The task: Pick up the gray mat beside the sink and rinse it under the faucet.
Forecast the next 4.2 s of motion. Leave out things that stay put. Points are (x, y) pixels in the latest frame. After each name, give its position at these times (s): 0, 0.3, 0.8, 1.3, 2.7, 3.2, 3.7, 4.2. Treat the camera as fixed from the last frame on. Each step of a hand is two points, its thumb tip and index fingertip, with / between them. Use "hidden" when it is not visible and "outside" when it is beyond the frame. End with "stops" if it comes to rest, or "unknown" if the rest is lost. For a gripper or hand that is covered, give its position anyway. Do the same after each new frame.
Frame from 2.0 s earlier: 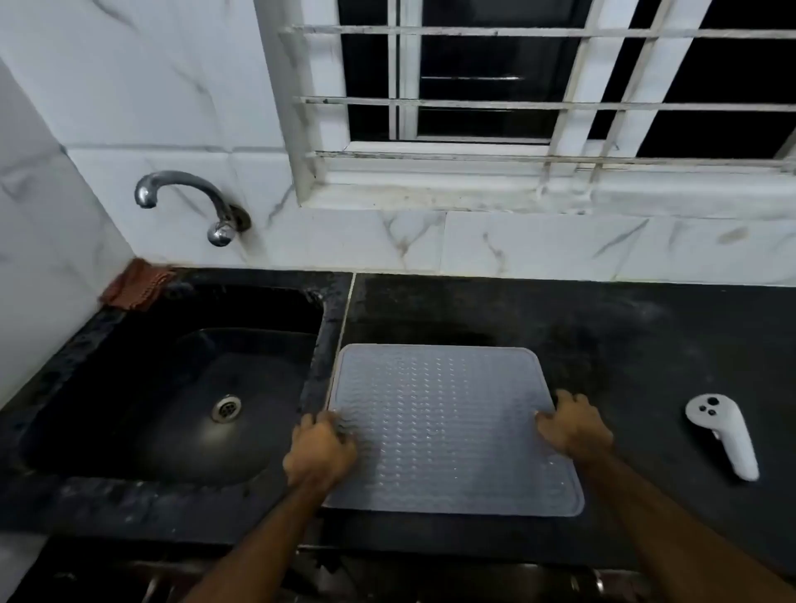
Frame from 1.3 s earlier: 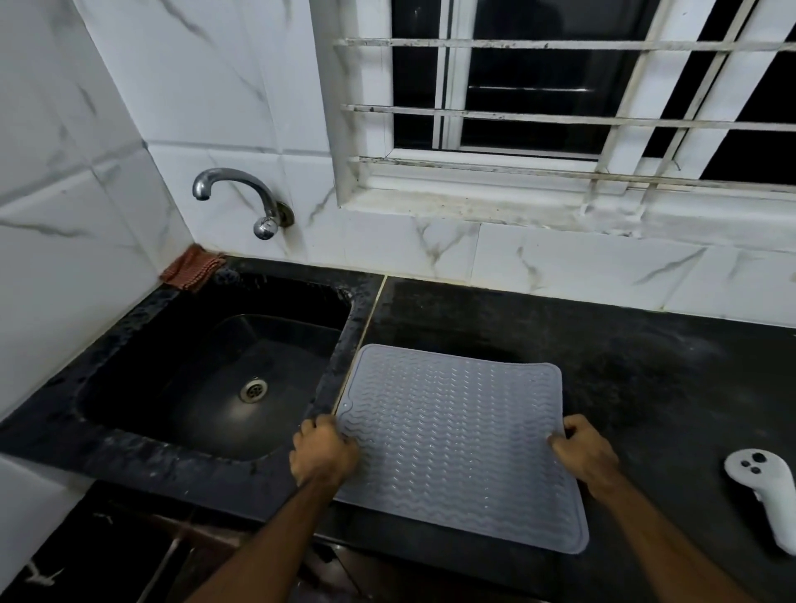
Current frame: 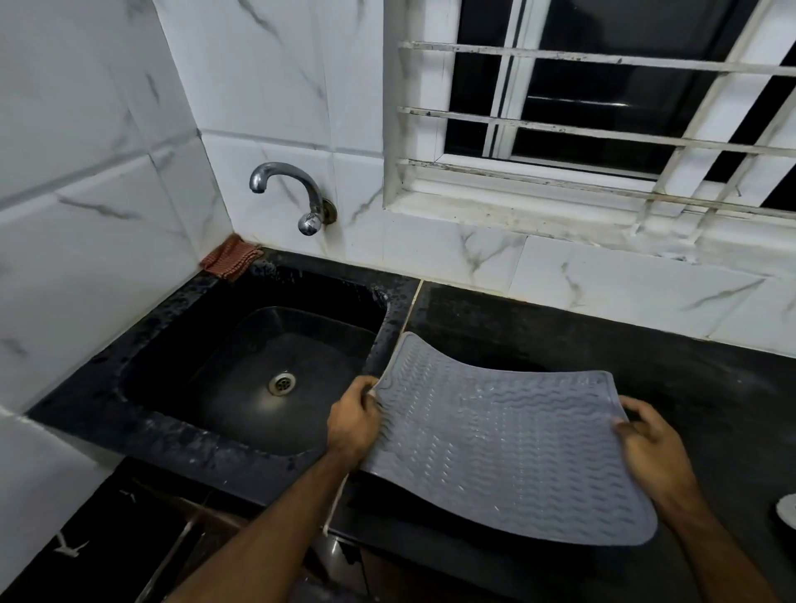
gray silicone mat: (494, 448) (454, 421) (402, 359) (325, 280) (264, 283) (275, 268) (304, 286) (291, 207)
left hand: (371, 393)/(380, 389) (328, 374)/(338, 371) (287, 371)/(297, 374) (263, 257)/(269, 271) (180, 178)/(193, 176) (191, 212)/(202, 206) (266, 238)/(275, 224) (297, 269)/(306, 231)
right hand: (613, 420)/(607, 401) (560, 366)/(553, 349) (445, 263)/(435, 251) (336, 192)/(343, 178) (334, 196)/(330, 191) (343, 176)/(327, 176) (327, 148)/(315, 147) (302, 126)/(287, 128)

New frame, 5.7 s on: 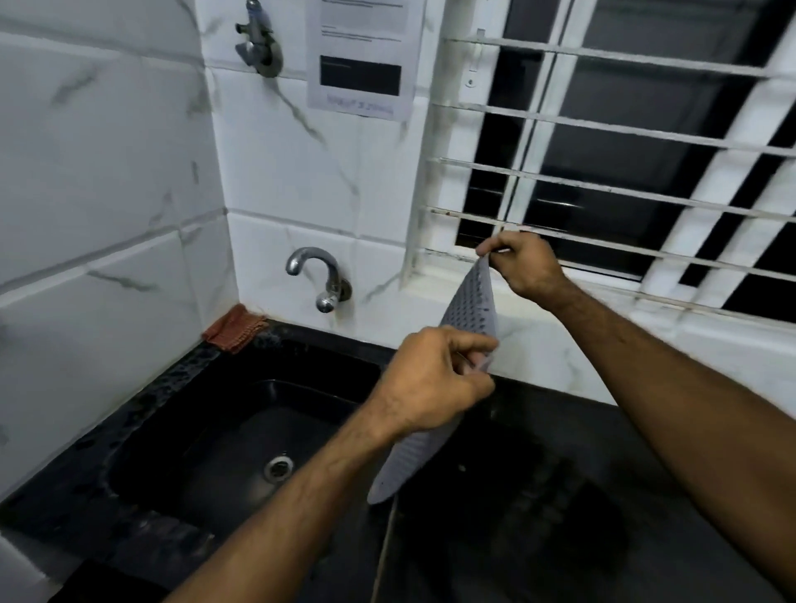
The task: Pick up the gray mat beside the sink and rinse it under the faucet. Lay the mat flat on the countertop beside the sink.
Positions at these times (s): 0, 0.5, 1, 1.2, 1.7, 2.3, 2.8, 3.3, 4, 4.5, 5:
gray silicone mat: (450, 385) (571, 497) (577, 523) (575, 526) (573, 522) (572, 518) (555, 530) (556, 533) (542, 524) (544, 519) (535, 501)
left hand: (483, 381)/(495, 342) (700, 589)/(696, 578) (459, 477)/(437, 472) (452, 499)/(427, 481) (457, 487)/(441, 483) (453, 481)/(439, 492) (440, 507)/(425, 519) (475, 486)/(450, 456) (452, 428)/(437, 436) (453, 421)/(442, 428) (434, 405)/(430, 415)
right hand: (491, 258)/(481, 257) (644, 432)/(629, 434) (674, 585)/(680, 575) (657, 579)/(671, 575) (657, 571)/(661, 562) (672, 555)/(670, 535) (666, 587)/(660, 566) (623, 534)/(630, 512) (629, 485)/(624, 490) (627, 483)/(621, 481) (613, 451)/(609, 449)

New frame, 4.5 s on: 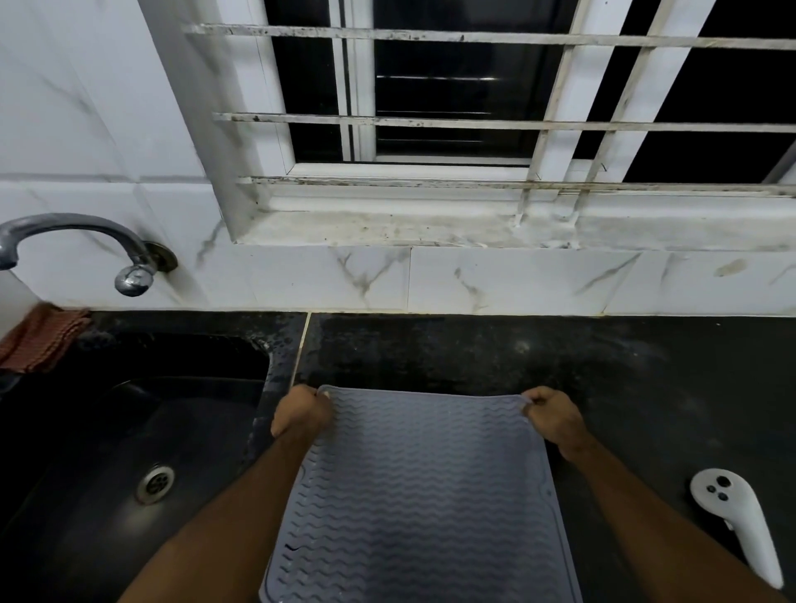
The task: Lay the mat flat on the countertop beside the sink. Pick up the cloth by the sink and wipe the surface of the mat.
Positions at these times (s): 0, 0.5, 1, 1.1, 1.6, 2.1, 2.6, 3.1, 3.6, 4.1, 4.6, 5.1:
gray silicone mat: (425, 487) (412, 472) (406, 479) stops
red checkered cloth: (41, 338) (41, 338) (41, 338) (41, 338) (41, 338) (41, 338) (41, 338) (37, 333) (54, 373) (275, 417) (348, 421) (327, 406)
left hand: (325, 392)/(317, 399) (299, 379)/(297, 390) (348, 415)/(334, 394) (347, 419)/(334, 394) (353, 456)/(341, 421) (181, 447)/(174, 431) outside outside (3, 346)/(45, 361) (237, 394)/(254, 390) (316, 467)/(311, 412) (312, 476)/(313, 403)
right hand: (525, 406)/(520, 404) (509, 376)/(506, 373) (470, 413)/(477, 392) (470, 412)/(477, 390) (462, 446)/(473, 416) (248, 459)/(253, 430) (9, 384)/(53, 371) (11, 352)/(38, 352) (14, 374)/(2, 354) (253, 399)/(259, 391) (331, 444)/(359, 398) (328, 422)/(318, 392)

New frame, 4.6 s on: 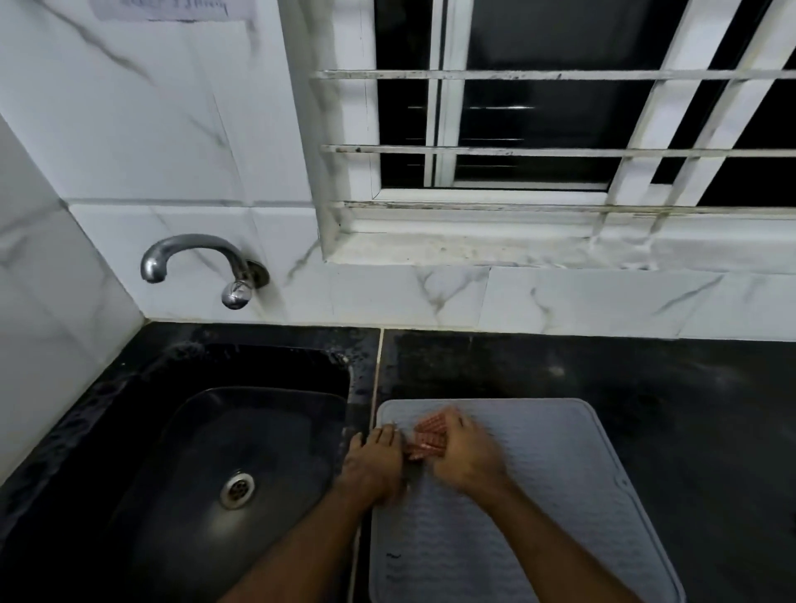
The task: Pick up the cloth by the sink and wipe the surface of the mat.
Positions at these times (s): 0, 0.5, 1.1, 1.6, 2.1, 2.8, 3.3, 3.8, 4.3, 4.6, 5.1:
red checkered cloth: (432, 435) (410, 419) (417, 420) (431, 420) (508, 417) (582, 422) (582, 415) (585, 413) (547, 408) (406, 419) (421, 423)
left hand: (407, 479)/(396, 425) (405, 488)/(397, 416) (406, 483)/(397, 411) (404, 460)/(403, 411) (402, 456)/(400, 414) (415, 441)/(411, 425) (413, 437)/(407, 425) (404, 462)/(403, 421) (406, 479)/(393, 429) (412, 486)/(388, 427) (409, 479)/(388, 420)
right hand: (425, 456)/(445, 413) (418, 435)/(406, 405) (424, 432)/(407, 403) (433, 429)/(418, 403) (504, 430)/(496, 405) (521, 408)/(514, 400) (582, 409)/(580, 399) (582, 406)/(575, 403) (540, 403)/(534, 397) (412, 429)/(390, 407) (424, 430)/(409, 406)

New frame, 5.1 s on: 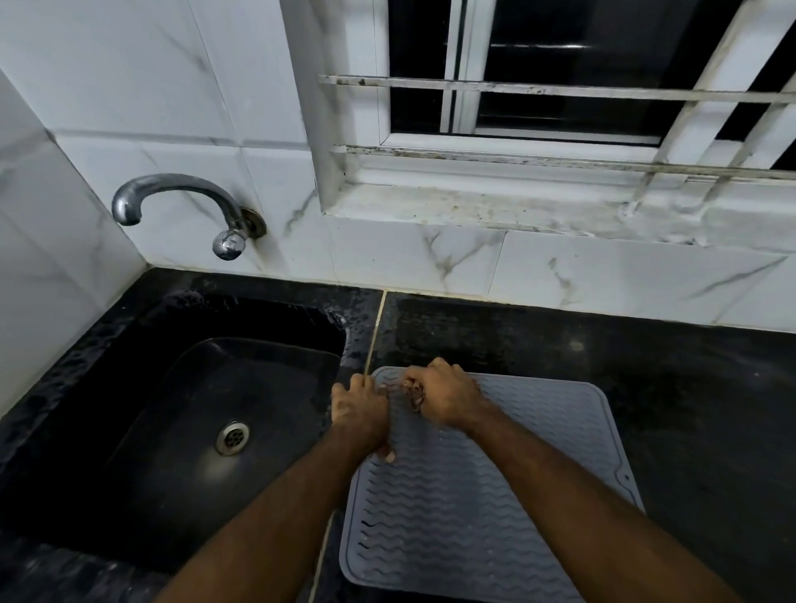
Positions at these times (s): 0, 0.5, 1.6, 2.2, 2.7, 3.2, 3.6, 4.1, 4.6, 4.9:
red checkered cloth: (414, 393) (433, 395) (599, 410) (591, 407) (590, 412) (395, 408) (409, 403) (446, 413) (543, 420) (620, 431)
left hand: (393, 450)/(378, 388) (392, 448)/(384, 389) (391, 440)/(385, 401) (391, 446)/(386, 403) (394, 454)/(384, 394) (392, 454)/(372, 407) (392, 456)/(376, 392) (393, 454)/(383, 384) (393, 454)/(382, 392) (394, 453)/(383, 401)
right hand: (415, 402)/(402, 375) (432, 403)/(421, 379) (597, 409)/(596, 393) (589, 407)/(586, 399) (585, 418)/(600, 408) (398, 417)/(381, 408) (406, 407)/(400, 404) (440, 411)/(432, 408) (537, 415)/(526, 415) (547, 413)/(539, 421)

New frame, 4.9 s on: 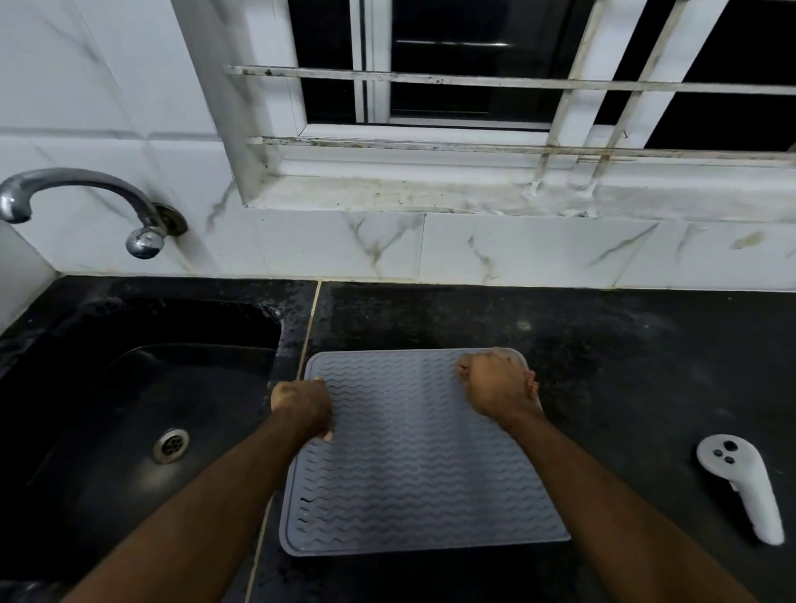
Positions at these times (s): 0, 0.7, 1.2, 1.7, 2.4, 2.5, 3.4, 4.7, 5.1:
red checkered cloth: (530, 383) (590, 384) (584, 395) (319, 398) (342, 396) (352, 398) (372, 396) (456, 401) (424, 388)
left hand: (330, 430)/(319, 384) (328, 422)/(321, 400) (329, 427)/(315, 390) (330, 428)/(310, 392) (329, 427)/(310, 383) (326, 425)/(310, 381) (321, 418)/(315, 410) (328, 417)/(325, 400) (331, 424)/(325, 403)
right hand: (469, 376)/(463, 384) (524, 365)/(524, 366) (514, 373)/(511, 374) (327, 405)/(310, 396) (345, 395)/(333, 400) (354, 394)/(342, 398) (373, 393)/(364, 399) (456, 401)/(443, 403) (430, 392)/(429, 402)

